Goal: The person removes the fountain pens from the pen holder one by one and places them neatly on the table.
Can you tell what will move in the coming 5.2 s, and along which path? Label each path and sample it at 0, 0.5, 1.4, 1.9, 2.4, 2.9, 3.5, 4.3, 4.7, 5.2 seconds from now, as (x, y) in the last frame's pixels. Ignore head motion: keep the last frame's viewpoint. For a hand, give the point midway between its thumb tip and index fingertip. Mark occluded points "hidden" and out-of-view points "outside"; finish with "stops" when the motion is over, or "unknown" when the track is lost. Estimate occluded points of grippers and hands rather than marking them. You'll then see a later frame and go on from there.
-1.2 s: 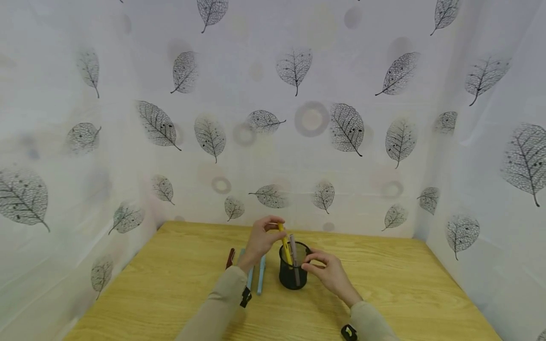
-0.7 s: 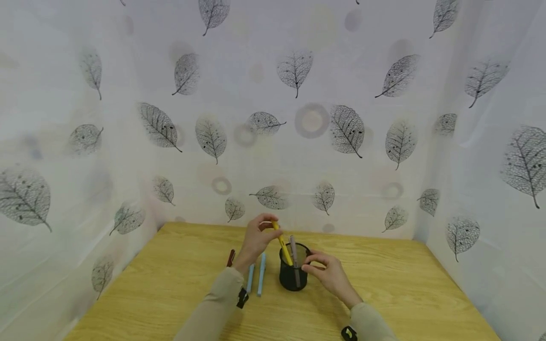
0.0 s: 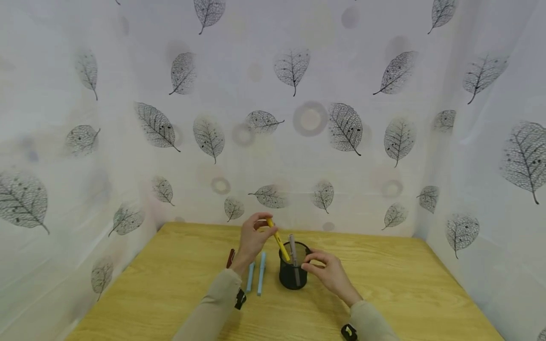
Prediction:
yellow fountain pen: (279, 241) (274, 240) (265, 241) (260, 243) (251, 243) (243, 246) (237, 244) (231, 245) (228, 248) (225, 252)
left hand: (275, 223) (270, 221) (264, 224) (258, 228) (251, 226) (245, 229) (238, 227) (232, 229) (229, 231) (227, 235)

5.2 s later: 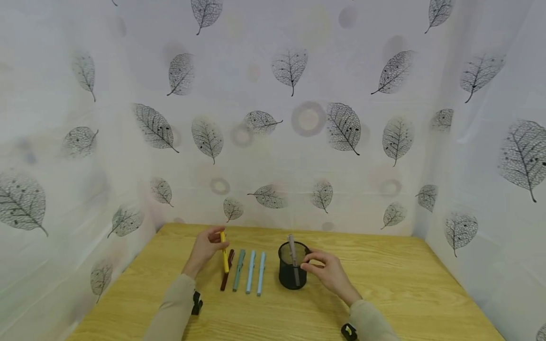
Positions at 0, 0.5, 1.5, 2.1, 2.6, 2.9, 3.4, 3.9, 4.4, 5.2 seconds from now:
yellow fountain pen: (224, 253) (222, 260) (218, 266) stops
left hand: (226, 236) (223, 245) (223, 257) (223, 259) (222, 260) (220, 262) (221, 260) (225, 251) (232, 242) (250, 242)

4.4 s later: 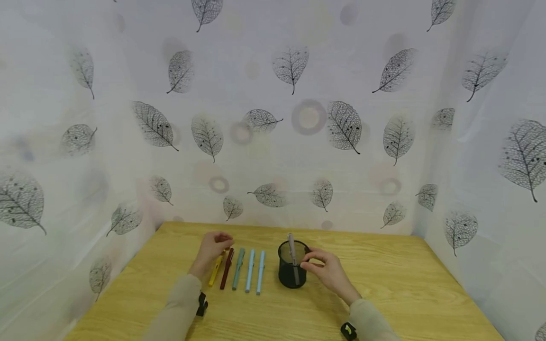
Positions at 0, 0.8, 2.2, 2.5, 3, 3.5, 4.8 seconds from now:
left hand: (231, 241) (249, 241) (281, 238) (284, 239) (291, 240) stops

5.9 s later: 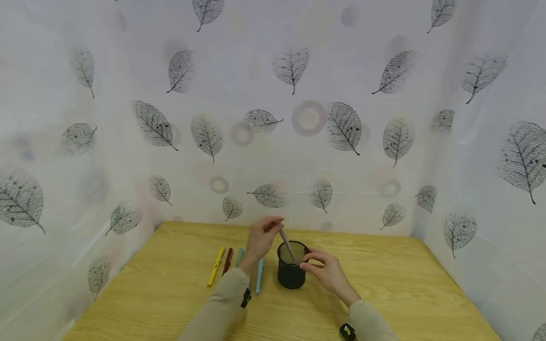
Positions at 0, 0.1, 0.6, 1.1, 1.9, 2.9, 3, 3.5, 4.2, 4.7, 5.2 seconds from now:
grayish-lilac fountain pen: (289, 247) (288, 245) (281, 238) (270, 236) (243, 245) (222, 252) (221, 253) (213, 256) (208, 262) stops
left hand: (283, 222) (283, 221) (275, 219) (258, 216) (240, 227) (222, 234) (221, 234) (217, 235) (213, 247) (211, 249) (211, 251)

